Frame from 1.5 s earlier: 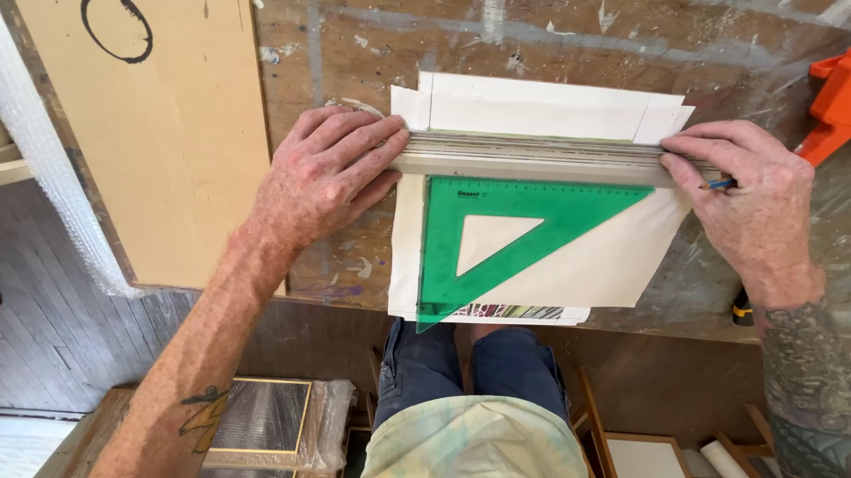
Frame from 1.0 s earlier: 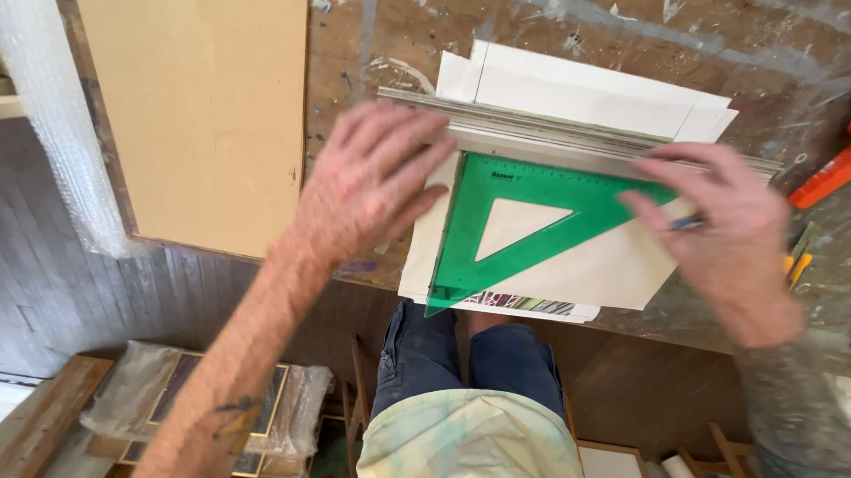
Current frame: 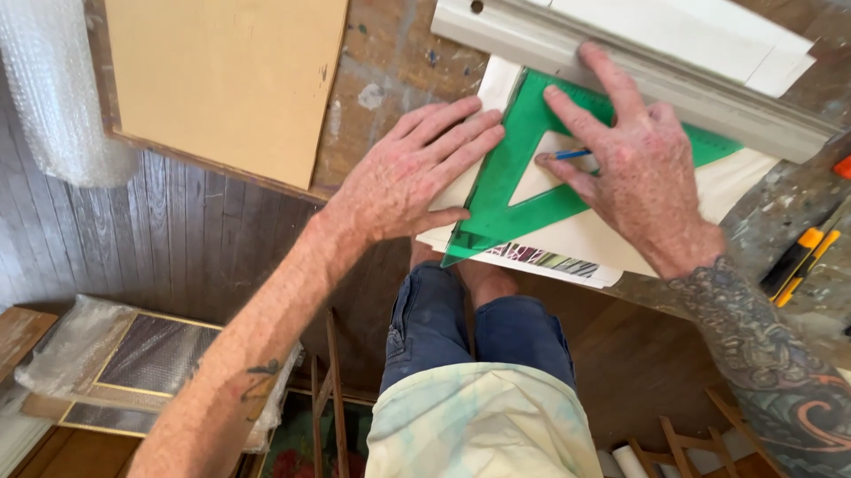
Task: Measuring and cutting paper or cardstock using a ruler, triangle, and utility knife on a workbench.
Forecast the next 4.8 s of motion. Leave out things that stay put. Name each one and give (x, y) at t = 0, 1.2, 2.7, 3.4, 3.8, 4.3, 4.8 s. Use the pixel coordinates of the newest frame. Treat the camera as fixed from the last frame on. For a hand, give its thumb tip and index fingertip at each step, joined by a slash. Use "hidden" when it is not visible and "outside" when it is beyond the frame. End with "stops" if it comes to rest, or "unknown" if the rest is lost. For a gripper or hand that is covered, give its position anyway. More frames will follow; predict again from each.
long metal ruler: (641, 77) (643, 196) (643, 196) (643, 196) (643, 196) (643, 196) (721, 71)
blue pencil: (572, 154) (577, 133) (576, 136) (573, 133) stops
left hand: (468, 223)/(501, 128) (449, 246)/(500, 133) (454, 245)/(502, 134) (454, 246)/(502, 135) (451, 241)/(503, 134) (452, 241)/(517, 128) (464, 244)/(531, 131)

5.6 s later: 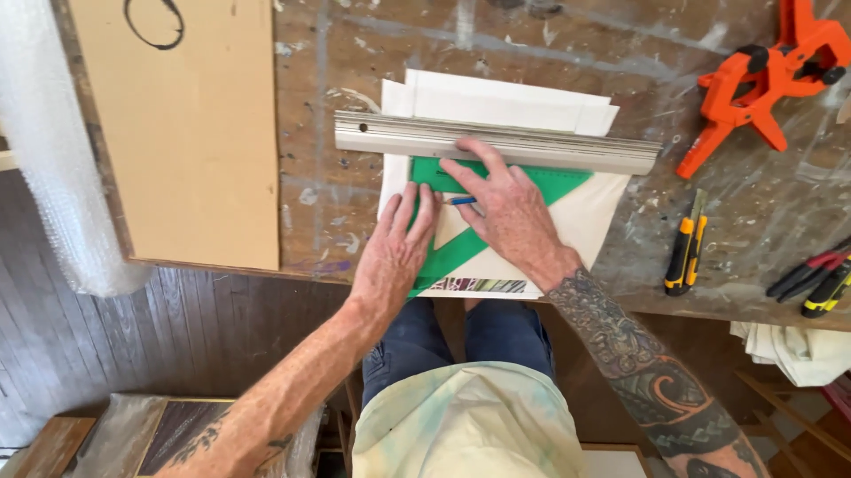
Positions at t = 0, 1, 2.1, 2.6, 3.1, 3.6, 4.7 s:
blue pencil: (461, 200) (531, 190) (520, 152) (508, 150) (551, 142) (527, 150) (533, 159)
left hand: (412, 237)/(437, 201) (514, 211)/(441, 181) (521, 201)/(450, 154) (518, 209)/(458, 151) (523, 201)/(454, 154) (518, 203)/(451, 154) (524, 204)/(469, 138)
right hand: (459, 205)/(439, 164) (527, 195)/(514, 169) (508, 158)/(495, 127) (513, 162)/(500, 124) (543, 158)/(539, 128) (535, 165)/(510, 129) (531, 165)/(515, 137)

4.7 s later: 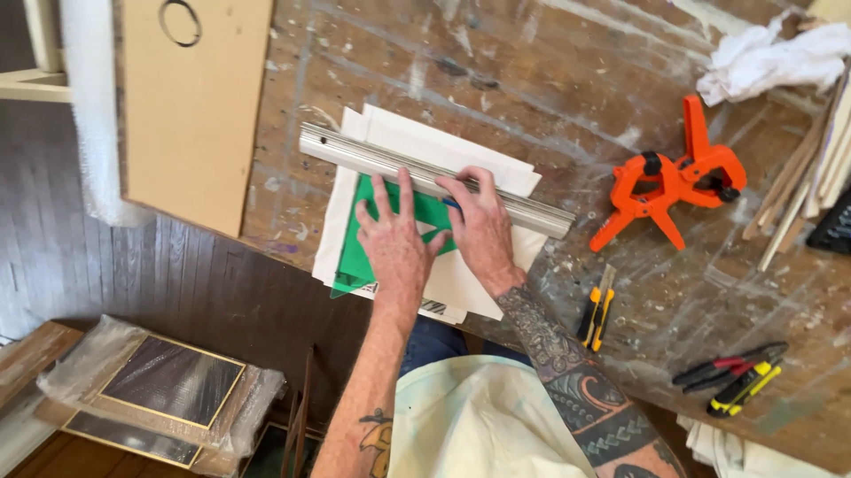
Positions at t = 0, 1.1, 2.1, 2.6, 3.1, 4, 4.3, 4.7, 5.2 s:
long metal ruler: (436, 181) (430, 179) (395, 170) (387, 169) (387, 168) (407, 172) (409, 173) stops
blue pencil: (451, 202) (442, 186) (381, 151) (364, 145) (365, 146) (405, 155) (423, 161) (452, 172) (488, 184)
left hand: (446, 238)/(404, 171) (446, 205)/(401, 172) (468, 213)/(385, 166) (473, 211)/(388, 166) stops
right hand: (451, 206)/(436, 179) (441, 203)/(434, 181) (391, 160)/(384, 148) (369, 148)/(368, 145) (370, 149)/(371, 148) (415, 158)/(412, 160) (433, 162)/(430, 166) (467, 173)/(461, 176) (501, 186)/(499, 190)

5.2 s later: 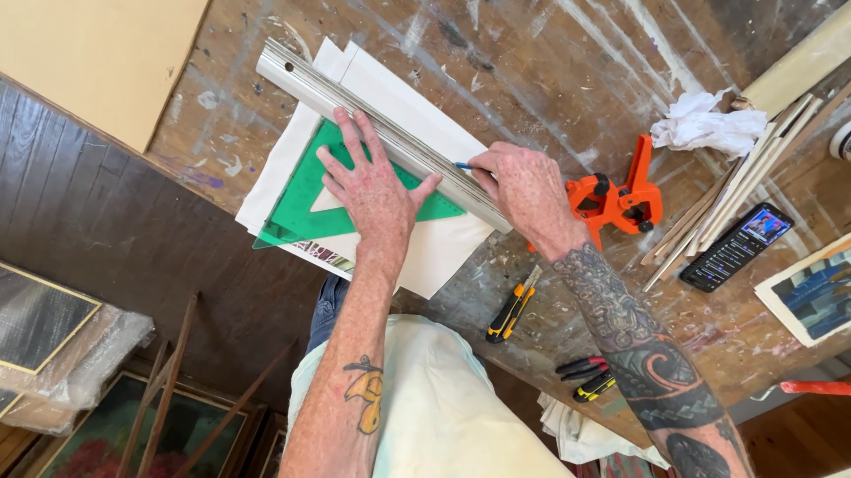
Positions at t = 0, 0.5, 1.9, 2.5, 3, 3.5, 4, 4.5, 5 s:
long metal ruler: (387, 135) (389, 135) (366, 127) (377, 134) (385, 137) (391, 137) (382, 134) (434, 115) (555, 80)
blue pencil: (464, 166) (488, 184) (333, 80) (384, 113) (461, 167) (505, 178) (478, 189) (537, 146) (602, 99)
left hand: (436, 182)/(358, 113) (437, 181)/(358, 114) (442, 175)/(355, 116) (445, 175)/(355, 115) (439, 180)/(359, 113) (437, 180)/(358, 113) (430, 173)/(345, 117) (318, 200)/(300, 171) (318, 197)/(293, 171)
right hand: (477, 171)/(473, 174) (502, 192)/(495, 191) (354, 81)/(358, 103) (401, 117)/(409, 135) (479, 177)/(471, 182) (515, 189)/(505, 176) (467, 217)/(481, 183) (503, 199)/(510, 183) (566, 97)/(579, 84)

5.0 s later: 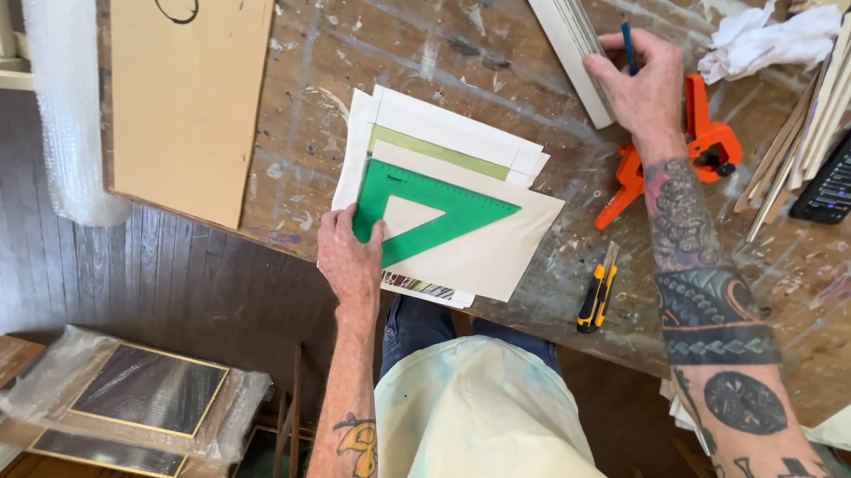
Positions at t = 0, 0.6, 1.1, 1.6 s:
long metal ruler: (572, 46) (581, 6) stops
green set square triangle: (415, 215) (420, 239) outside outside
blue pencil: (629, 48) hidden hidden (547, 202)
left hand: (378, 224)/(352, 207) (385, 231)/(360, 196) outside outside
right hand: (590, 60)/(600, 42) (550, 105)/(547, 96) (544, 170)/(560, 145) (531, 209)/(540, 184)

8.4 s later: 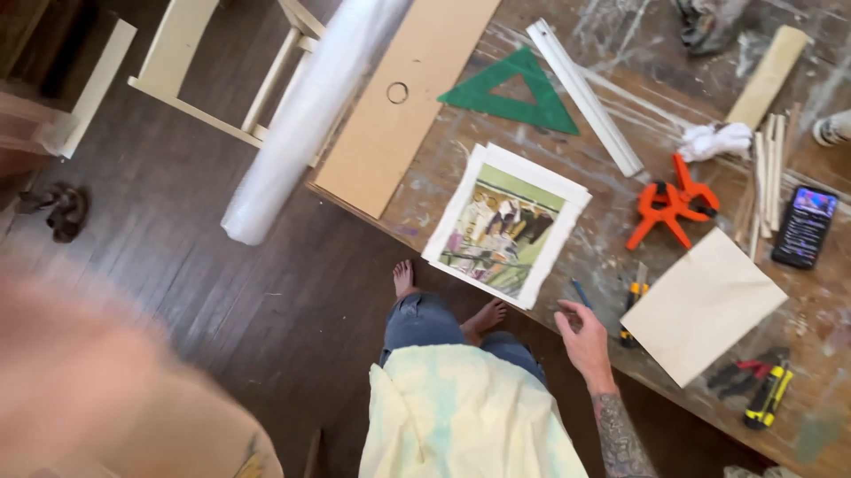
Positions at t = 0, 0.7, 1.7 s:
tan MDF board with a circle mark: (402, 90) (358, 56) (324, 51)
left hand: (196, 75)/(186, 12) (313, 174)/(317, 161) (318, 183)/(317, 160)
right hand: (556, 312)/(559, 301) (367, 190)/(401, 177) (359, 195)/(392, 173)

